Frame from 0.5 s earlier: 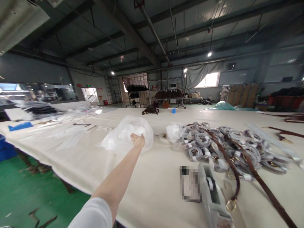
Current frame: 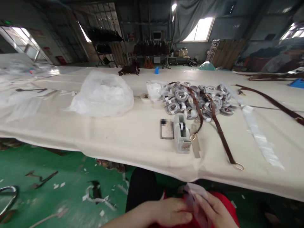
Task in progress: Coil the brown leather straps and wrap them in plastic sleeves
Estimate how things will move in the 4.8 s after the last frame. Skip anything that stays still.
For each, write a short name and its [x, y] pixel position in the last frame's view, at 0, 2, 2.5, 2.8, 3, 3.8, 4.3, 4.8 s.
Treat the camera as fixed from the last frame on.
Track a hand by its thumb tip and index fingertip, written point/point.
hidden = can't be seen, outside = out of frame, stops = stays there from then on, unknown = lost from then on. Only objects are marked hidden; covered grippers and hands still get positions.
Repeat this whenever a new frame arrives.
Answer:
brown leather strap: [218, 127] [221, 123] [238, 129] [255, 136] [267, 141] [248, 144] [241, 143] [236, 143]
clear plastic sleeve: [194, 199] hidden hidden [195, 195] [200, 194] [196, 196] [194, 208] [190, 207]
right hand: [194, 197]/[191, 207] [227, 149]/[228, 147] unknown

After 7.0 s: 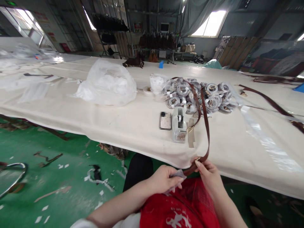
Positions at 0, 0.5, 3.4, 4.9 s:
brown leather strap: [208, 134] [208, 137] [216, 162] [252, 134]
clear plastic sleeve: [177, 178] [178, 176] [187, 178] hidden
left hand: [184, 180]/[181, 189] [187, 178]/[185, 184] [192, 180]/[191, 181] [269, 140]/[239, 159]
right hand: [196, 162]/[194, 160] [192, 166]/[193, 163] [217, 158]/[205, 153] [269, 127]/[252, 110]

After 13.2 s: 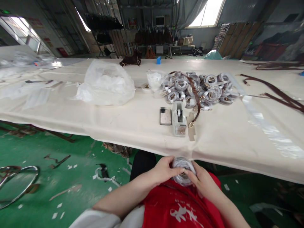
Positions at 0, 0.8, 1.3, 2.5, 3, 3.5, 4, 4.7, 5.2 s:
brown leather strap: [183, 172] [182, 178] [177, 179] [177, 191] stops
clear plastic sleeve: [183, 172] [182, 178] [178, 179] [180, 192] [180, 190] [181, 187] [181, 188] [180, 188] [179, 190]
left hand: [186, 171]/[183, 167] [186, 172]/[186, 164] [179, 163]/[182, 162] [182, 175]/[185, 179] [182, 174]/[184, 178] [181, 175]/[183, 178] [183, 177]/[183, 177] [180, 176]/[183, 178] [180, 176]/[183, 178]
right hand: [185, 170]/[186, 171] [183, 180]/[181, 175] [179, 178]/[175, 175] [191, 140]/[190, 137] [191, 139]/[191, 137] [192, 140]/[191, 137] [192, 140]/[190, 137] [193, 138]/[191, 138] [192, 141]/[193, 138]

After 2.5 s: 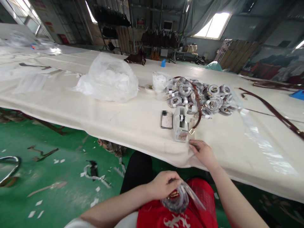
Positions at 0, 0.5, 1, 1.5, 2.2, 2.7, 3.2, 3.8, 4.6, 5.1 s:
brown leather strap: [175, 198] [175, 196] [175, 195] [175, 195] [174, 195] [174, 196] [173, 194] [173, 193] [171, 193] [170, 192]
clear plastic sleeve: [179, 199] [178, 197] [179, 194] [179, 195] [178, 195] [178, 197] [177, 195] [177, 195] [174, 193] [174, 193]
left hand: [182, 182]/[183, 186] [181, 181]/[182, 185] [180, 182]/[181, 184] [181, 183]/[180, 183] [179, 183]/[181, 184] [179, 183]/[182, 184] [178, 181]/[181, 182] [177, 181]/[181, 183] [175, 180]/[179, 182] [174, 179]/[178, 180]

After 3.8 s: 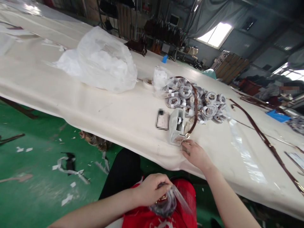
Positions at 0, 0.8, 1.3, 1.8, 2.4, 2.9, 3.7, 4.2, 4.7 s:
brown leather strap: [163, 201] [161, 200] [161, 200] [166, 196] [164, 200] [170, 203] [169, 205] [169, 205] [169, 208]
clear plastic sleeve: [167, 203] [165, 201] [165, 200] [170, 194] [168, 202] [173, 205] [171, 210] [173, 210] [173, 212]
white paper strip: hidden hidden hidden [187, 140] [205, 192] [195, 201] [184, 201] [187, 190] [184, 192]
left hand: [169, 187]/[172, 189] [168, 187]/[170, 188] [166, 185]/[170, 187] [167, 185]/[169, 188] [170, 183]/[172, 188] [177, 184]/[176, 191] [177, 186]/[176, 193] [178, 187]/[176, 194] [178, 188]/[175, 196]
right hand: [184, 151]/[181, 144] [188, 148]/[185, 146] [188, 147]/[186, 147] [192, 149]/[186, 142] [219, 193]/[220, 194] [208, 203]/[207, 210] [196, 196]/[191, 202] [196, 186]/[192, 188] [195, 186]/[189, 185]

